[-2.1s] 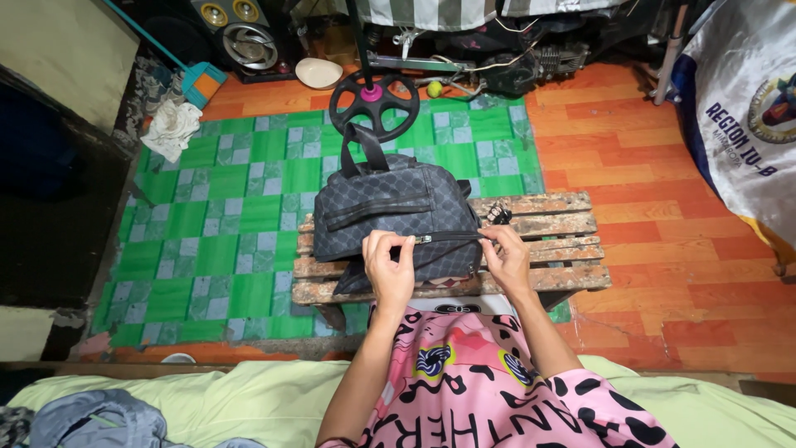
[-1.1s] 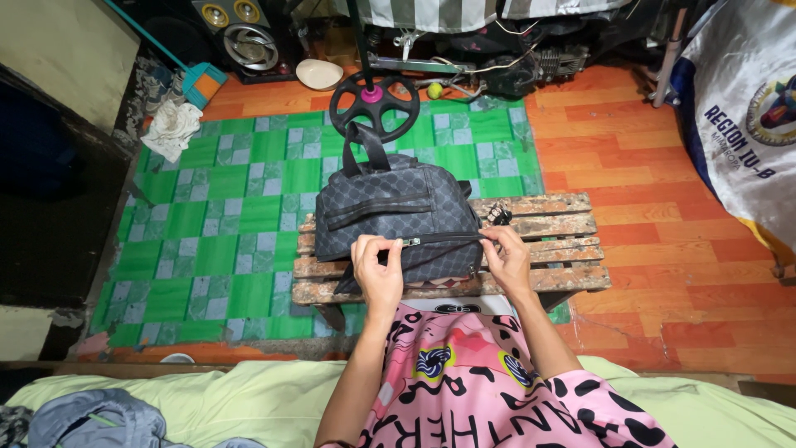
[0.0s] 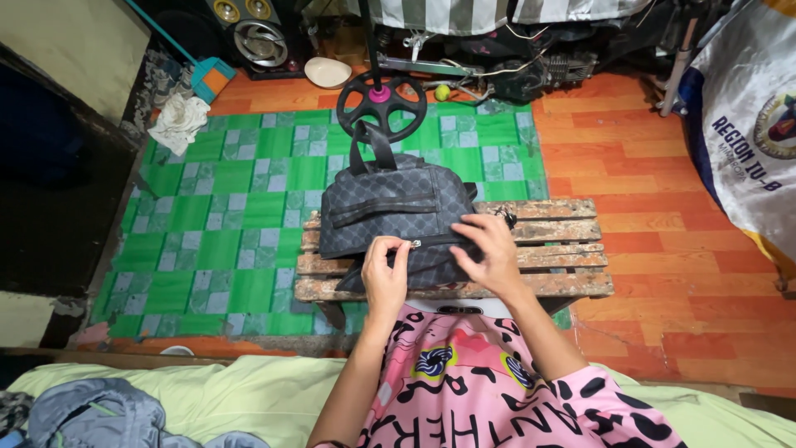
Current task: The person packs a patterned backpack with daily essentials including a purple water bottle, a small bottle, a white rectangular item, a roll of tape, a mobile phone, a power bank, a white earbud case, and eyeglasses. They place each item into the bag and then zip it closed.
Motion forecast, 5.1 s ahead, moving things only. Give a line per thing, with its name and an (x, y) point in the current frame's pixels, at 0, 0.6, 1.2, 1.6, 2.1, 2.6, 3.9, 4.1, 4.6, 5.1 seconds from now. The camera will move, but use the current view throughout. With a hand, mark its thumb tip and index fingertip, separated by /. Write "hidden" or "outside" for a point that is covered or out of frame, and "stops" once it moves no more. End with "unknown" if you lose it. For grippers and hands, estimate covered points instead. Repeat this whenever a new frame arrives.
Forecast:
dark gray checkered backpack: (400, 224) (395, 231) (416, 221) (422, 219) (419, 216) (418, 214) (411, 218) stops
left hand: (406, 244)/(400, 245) (410, 251)/(401, 246) (440, 229)/(432, 234) (449, 227)/(442, 232) (445, 224)/(436, 229) (441, 225)/(433, 231) (417, 231)/(409, 239) (412, 232)/(404, 238) (410, 234)/(403, 240) (403, 235)/(397, 241)
right hand: (454, 250)/(457, 226) (438, 244)/(439, 236) (477, 223)/(482, 217) (486, 221)/(491, 216) (484, 218)/(488, 213) (482, 218)/(487, 213) (473, 223)/(477, 218) stops

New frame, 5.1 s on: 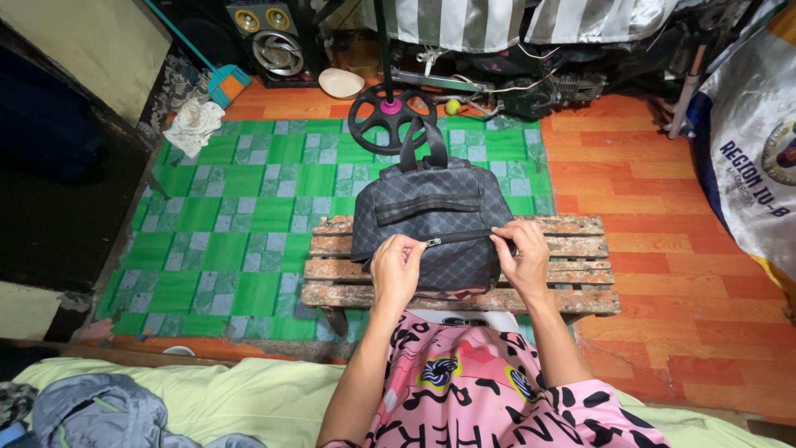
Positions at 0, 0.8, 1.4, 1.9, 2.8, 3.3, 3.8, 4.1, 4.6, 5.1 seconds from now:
left hand: (423, 244)/(417, 249) (417, 244)/(411, 250) (410, 246)/(403, 252) (403, 248)/(396, 254) (396, 251)/(389, 257) (394, 252)/(387, 257) (384, 253)/(378, 258) stops
right hand: (494, 236)/(498, 231) (495, 235)/(500, 231) (494, 236)/(498, 232) (494, 235)/(500, 231) (495, 235)/(499, 230) (496, 235)/(500, 230) (498, 234)/(503, 229) (496, 234)/(501, 228) (431, 258)/(430, 235) (409, 250)/(406, 236)

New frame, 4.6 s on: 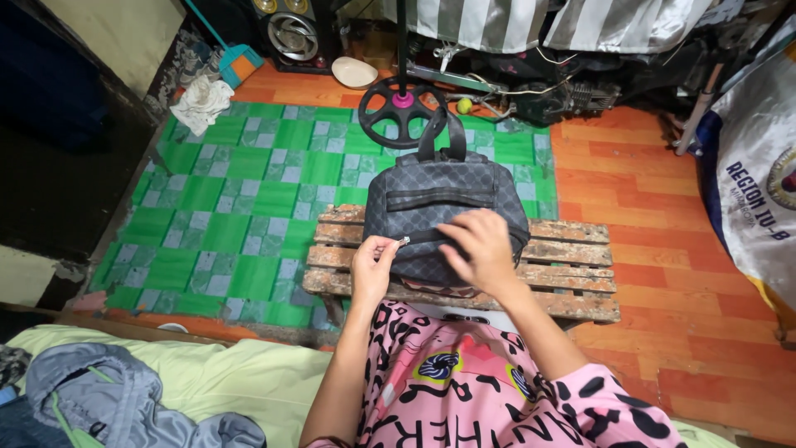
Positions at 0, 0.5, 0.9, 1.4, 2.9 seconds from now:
left hand: (395, 243)/(395, 245) (395, 242)/(391, 243) (411, 240)/(396, 237) (418, 231)/(407, 226) (407, 229)/(400, 236)
right hand: (444, 248)/(445, 225) (421, 240)/(419, 225) (426, 237)/(425, 223) (430, 227)/(435, 216) (444, 231)/(445, 219)

